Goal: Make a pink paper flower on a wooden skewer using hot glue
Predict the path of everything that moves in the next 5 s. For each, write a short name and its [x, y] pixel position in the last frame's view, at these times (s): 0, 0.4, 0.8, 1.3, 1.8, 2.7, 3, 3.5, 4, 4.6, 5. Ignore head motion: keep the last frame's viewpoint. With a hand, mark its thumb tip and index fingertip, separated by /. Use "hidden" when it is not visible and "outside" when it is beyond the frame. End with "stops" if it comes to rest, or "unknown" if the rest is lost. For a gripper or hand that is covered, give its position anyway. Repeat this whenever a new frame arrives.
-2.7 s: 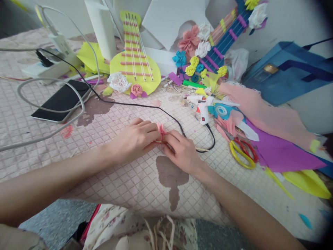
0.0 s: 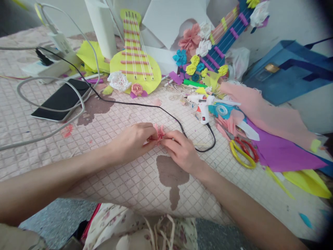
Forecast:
pink paper flower: [158, 133] [160, 134] [159, 134] [159, 136] [158, 137] [159, 137] [159, 138] stops

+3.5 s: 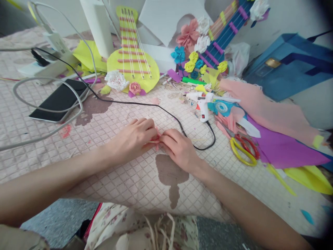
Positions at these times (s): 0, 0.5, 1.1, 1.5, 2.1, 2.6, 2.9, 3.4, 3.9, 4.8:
wooden skewer: [195, 140] [194, 140] [195, 141] [194, 141] [194, 144] [195, 145] [195, 144] [196, 145] [199, 148] [220, 133]
right hand: [162, 143]/[159, 144] [163, 142]/[158, 141] [162, 142]/[159, 143] [162, 142]/[158, 142] [160, 143]/[158, 146] [161, 144]/[158, 145] [161, 145]/[159, 144] [161, 145]/[157, 144] [164, 146]/[162, 145] [223, 143]/[223, 143]

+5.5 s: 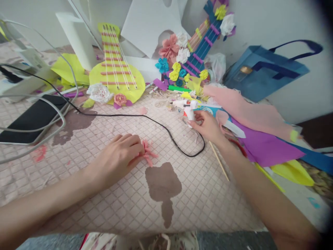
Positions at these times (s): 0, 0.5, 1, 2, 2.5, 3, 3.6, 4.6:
white hot glue gun: [188, 108] [198, 114] [180, 153] [179, 155] [177, 160] [176, 160] [177, 162] [191, 159]
left hand: [142, 155]/[139, 157] [141, 157]/[141, 160] [140, 154]/[146, 157] [141, 151]/[145, 156] [145, 153]/[146, 156] stops
right hand: [189, 122]/[192, 115] [194, 128]/[198, 137] [182, 166]/[192, 166] [182, 166]/[186, 167] [182, 165]/[182, 169] [181, 166]/[182, 170] [180, 167]/[186, 171] [190, 166]/[195, 170]

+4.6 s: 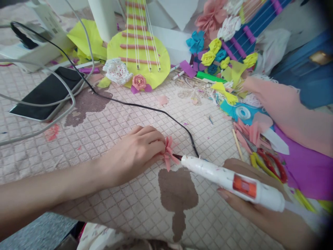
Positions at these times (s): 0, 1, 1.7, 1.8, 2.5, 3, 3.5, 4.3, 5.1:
pink paper flower: [168, 152] [168, 147] [169, 147] [169, 148] [170, 146] stops
white hot glue gun: [233, 183] [231, 111] [239, 114] [236, 115] [238, 120] stops
left hand: [166, 154]/[164, 156] [164, 149]/[159, 153] [165, 150]/[161, 154] [166, 150]/[161, 153] [169, 151]/[164, 152] [166, 150]/[163, 152] [166, 150]/[164, 152] stops
right hand: [221, 185]/[227, 191] [218, 118]/[220, 117] [231, 126]/[245, 127] [229, 128]/[241, 128] [176, 155]/[177, 147] [174, 152]/[172, 144] [174, 154]/[173, 147] [175, 156]/[172, 158] [173, 152]/[169, 149]

